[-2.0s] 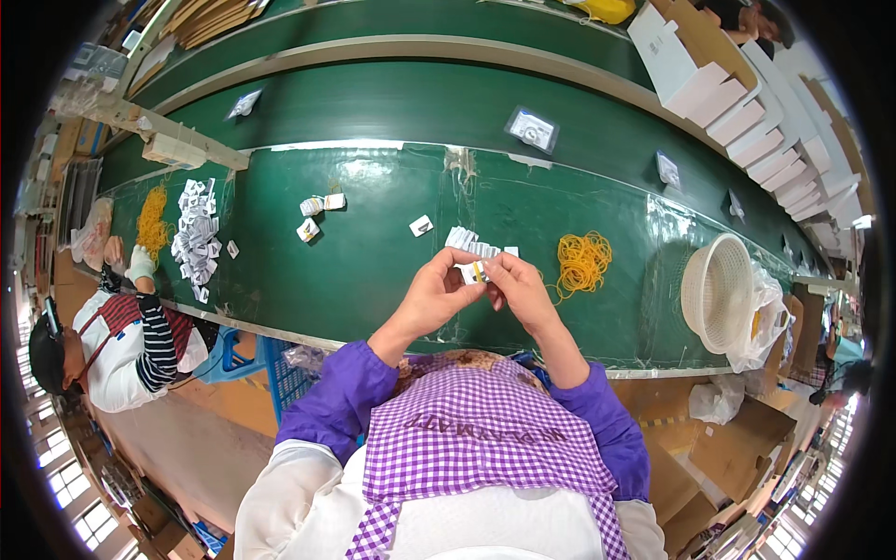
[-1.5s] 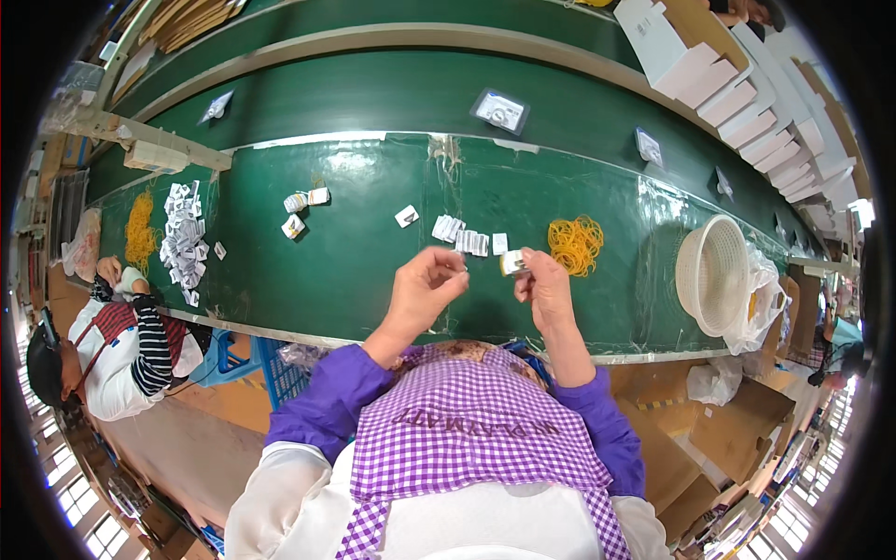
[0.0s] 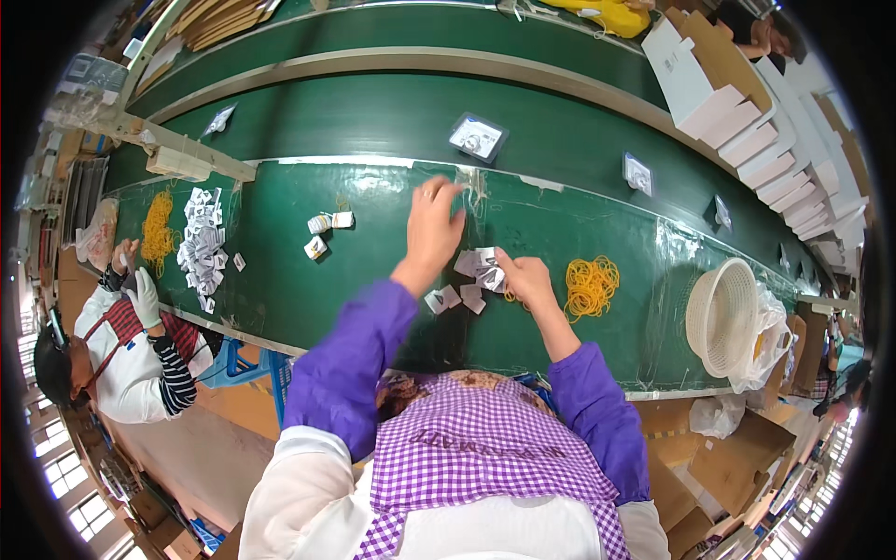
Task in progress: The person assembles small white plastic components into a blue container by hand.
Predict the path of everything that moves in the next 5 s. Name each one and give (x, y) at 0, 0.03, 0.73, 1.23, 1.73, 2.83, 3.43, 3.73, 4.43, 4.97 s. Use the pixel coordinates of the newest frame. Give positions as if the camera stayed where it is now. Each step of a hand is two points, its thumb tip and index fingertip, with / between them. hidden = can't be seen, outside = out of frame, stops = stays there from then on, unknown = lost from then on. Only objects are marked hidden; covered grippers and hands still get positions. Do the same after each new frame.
blue and clear blister pack: (477, 137) (477, 137) (503, 244) (469, 331) (460, 329) (490, 332) (497, 333) (491, 338) (493, 338) (470, 330)
small white folded leaflet: hidden hidden hidden hidden (498, 239) (502, 324) (500, 329) (493, 332) (496, 333) (473, 325)
yellow rubber band: hidden hidden hidden (561, 323) (561, 323) (561, 323) (561, 323) (561, 323) (561, 323) (556, 304)
left hand: (459, 219)/(459, 196) (457, 202)/(461, 177) (472, 237)/(481, 235) (456, 329)/(444, 309) (437, 324)/(434, 308) (473, 326)/(476, 306) (480, 327)/(481, 310) (478, 333)/(482, 310) (478, 329)/(476, 309) (455, 322)/(449, 298)
right hand: (498, 256)/(510, 282) (498, 257)/(512, 282) (534, 246)/(532, 250) (483, 327)/(485, 332) (507, 249)/(507, 235) (512, 329)/(511, 309) (510, 353)/(507, 315) (507, 348)/(502, 314) (511, 345)/(509, 313) (549, 299)/(553, 295)

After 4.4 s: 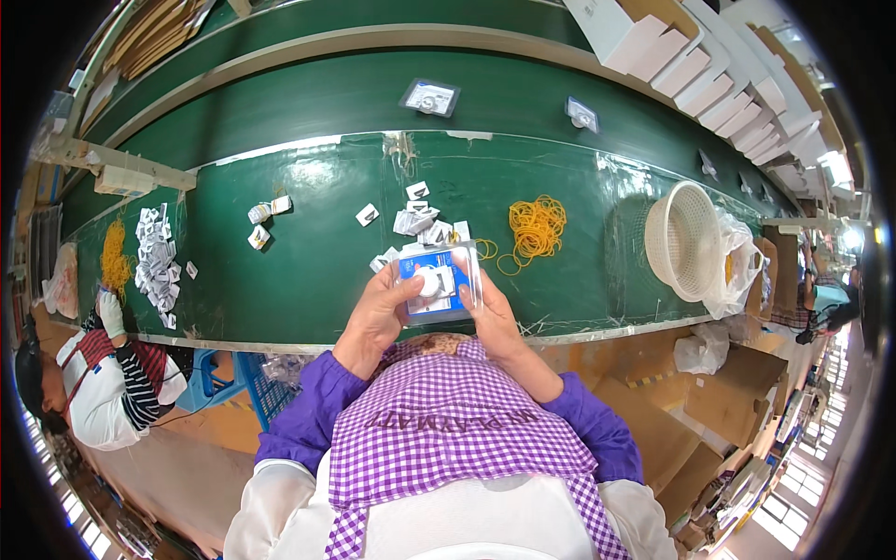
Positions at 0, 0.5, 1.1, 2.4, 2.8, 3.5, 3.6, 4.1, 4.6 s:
blue and clear blister pack: (437, 283) (416, 283) (441, 295) (390, 186) (352, 150) (437, 277) (414, 260) hidden hidden
blue and clear blister pack: (582, 115) (582, 115) (582, 115) (582, 115) (582, 115) (582, 115) (582, 115) (582, 115) (445, 67)
small white folded leaflet: (442, 281) (420, 280) (444, 295) hidden (348, 147) (444, 277) (418, 259) hidden hidden
yellow rubber band: (510, 263) (505, 251) (495, 263) (417, 268) (387, 181) (436, 280) (416, 267) hidden hidden
left hand: (422, 279)/(419, 262) (400, 278)/(392, 258) (423, 295)/(420, 265) (377, 188)/(386, 179) (326, 169)/(335, 160) (429, 287)/(426, 248) (401, 271)/(395, 238) (276, 403)/(271, 364) (429, 117)/(446, 93)
right hand: (460, 291)/(453, 259) (498, 249)/(502, 244) (513, 252)/(517, 254) (484, 278)/(459, 273) (511, 272)/(470, 186) (448, 240)/(448, 247) (444, 235)/(442, 243) (462, 262)/(459, 263) (465, 275)/(460, 275)

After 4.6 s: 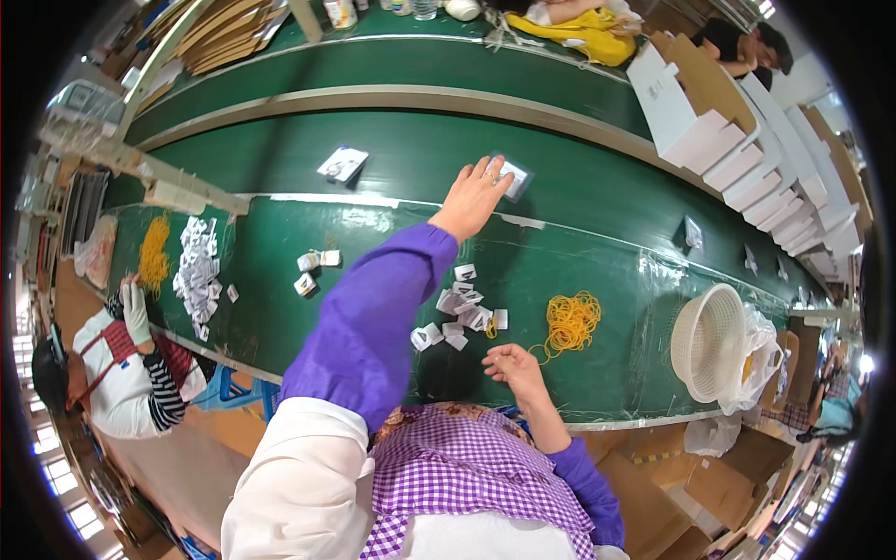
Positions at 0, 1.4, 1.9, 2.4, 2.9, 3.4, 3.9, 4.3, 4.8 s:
blue and clear blister pack: (511, 178) (436, 419) (422, 428) (446, 429) (446, 433) (457, 430) (459, 436) stops
small white folded leaflet: (500, 319) (500, 319) (516, 307) (508, 363) (503, 385) (489, 385) (481, 383) stops
left hand: (486, 196)/(506, 175) (418, 376)/(423, 355) (403, 371)/(413, 354) (428, 364)/(440, 350) (439, 367)/(449, 349) (455, 381)/(460, 359) (455, 381)/(461, 361) (464, 387)/(465, 363) (461, 387)/(461, 357)
right hand: (496, 356)/(491, 354) (462, 375)/(457, 382) (520, 316)/(528, 311) (515, 381)/(513, 365) (507, 383)/(510, 371) (505, 384)/(504, 374) (495, 411)/(496, 375) (495, 408)/(497, 374) (497, 427)/(520, 352)

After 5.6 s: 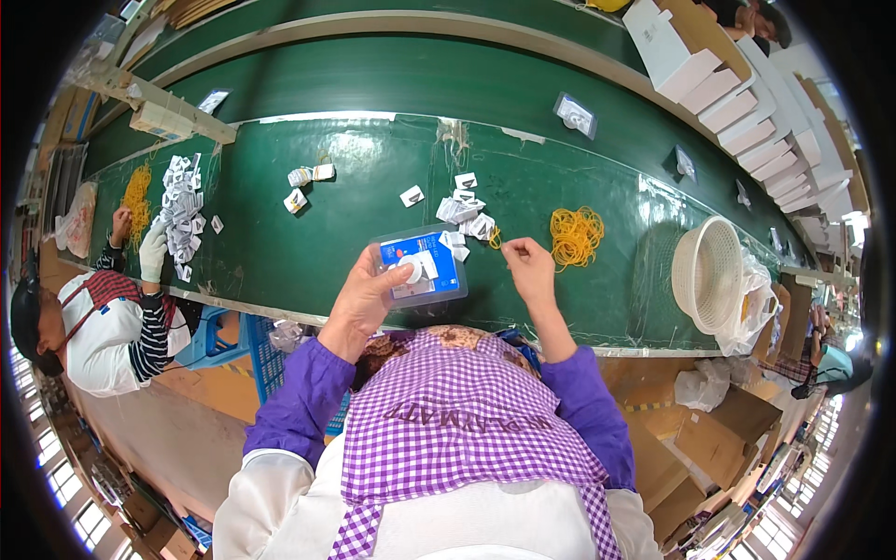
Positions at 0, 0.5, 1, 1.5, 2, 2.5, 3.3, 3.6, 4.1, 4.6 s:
blue and clear blister pack: (421, 267) (443, 280) (460, 285) (488, 270) (482, 252) (472, 164) (446, 253) (308, 347) hidden hidden
blue and clear blister pack: (574, 115) (574, 115) (574, 115) (574, 115) (574, 115) (574, 115) (574, 115) (574, 115) (574, 115) (524, 76)
small white folded leaflet: (424, 266) (446, 280) (461, 287) (490, 270) (486, 254) (477, 164) (449, 252) hidden hidden hidden
yellow rubber band: (494, 238) (515, 236) (522, 246) (516, 271) (509, 296) (521, 234) (444, 263) hidden hidden hidden
left hand: (409, 267)/(398, 246) (423, 277)/(421, 251) (436, 286)/(443, 245) (456, 265)/(470, 239) (483, 260)/(467, 229) (446, 176)/(439, 157) (427, 249)/(431, 223) (307, 355)/(312, 320) (417, 140)/(429, 112) (443, 141)/(448, 134)
right hand: (507, 249)/(509, 249) (529, 234)/(529, 242) (543, 244)/(541, 246) (541, 256)/(527, 251) (526, 286)/(555, 215) (599, 281)/(517, 221) (494, 260)/(481, 263) (510, 270)/(505, 266) (508, 278)/(503, 273) (520, 258)/(516, 251)

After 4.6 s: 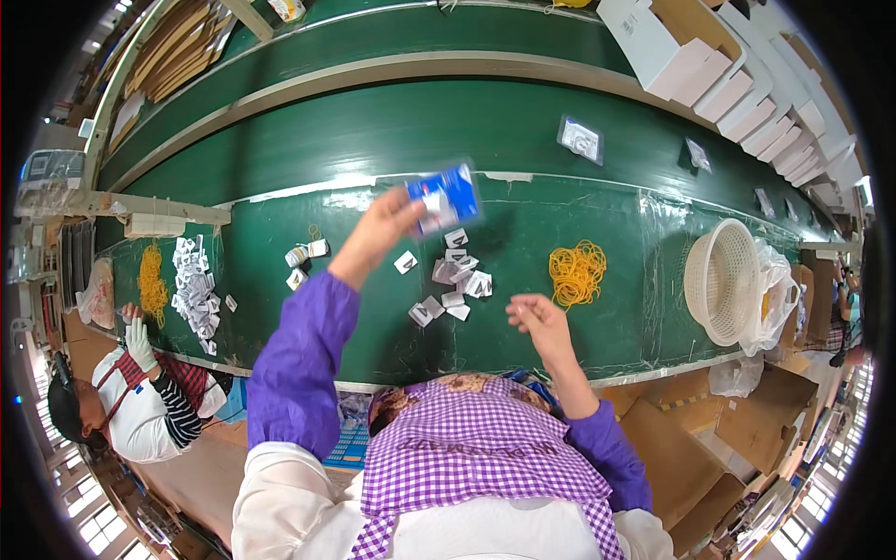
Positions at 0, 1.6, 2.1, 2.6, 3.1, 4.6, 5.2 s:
blue and clear blister pack: (444, 200) (419, 360) (440, 360) (446, 377) (455, 379) (461, 383) (463, 381)
small white folded leaflet: hidden (499, 289) (488, 326) (480, 349) stops
left hand: (419, 206)/(424, 195) (405, 343)/(410, 324) (426, 340)/(423, 314) (438, 349)/(441, 321) (452, 353)/(452, 324) (459, 361)/(460, 327) (456, 354)/(458, 328)
right hand: (518, 308)/(514, 300) (496, 290)/(498, 283) (501, 330)/(502, 330) (493, 360)/(489, 329) (490, 367)/(483, 334) (492, 373)/(489, 338) (504, 356)/(485, 335)

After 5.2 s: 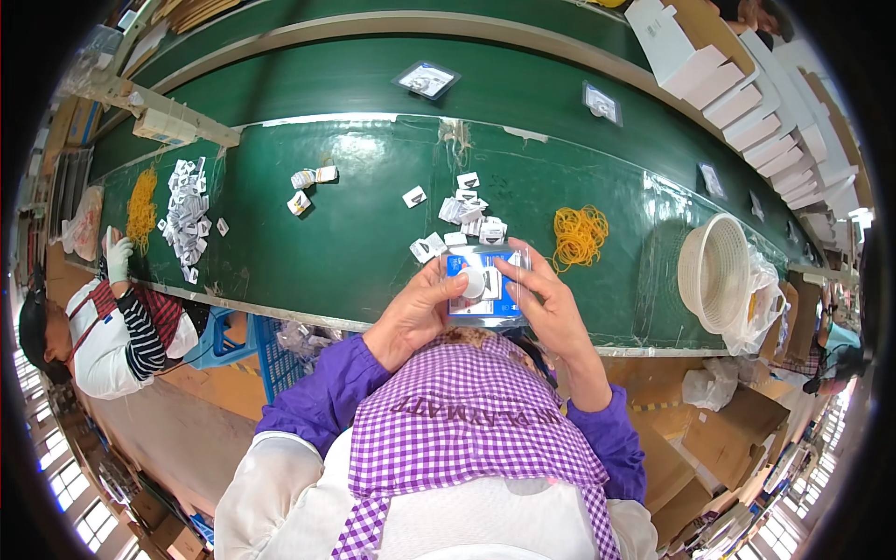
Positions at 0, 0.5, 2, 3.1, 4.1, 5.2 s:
blue and clear blister pack: (486, 283) (483, 274) (471, 288) (488, 300) (477, 248) (499, 258)
small white folded leaflet: (491, 283) (491, 274) (476, 288) (493, 304) (477, 247) hidden
yellow rubber band: hidden hidden (570, 256) (574, 248) (522, 290) (524, 267)
left hand: (468, 277)/(469, 257) (469, 273)/(462, 249) (460, 293)/(458, 265) (470, 310)/(481, 272) (452, 253)/(461, 230) (484, 292)/(499, 242)
right hand: (514, 289)/(498, 264) (525, 276)/(519, 247) (577, 257)/(579, 257) (588, 242)/(586, 242) (570, 288)/(557, 289) (561, 265)/(511, 245)

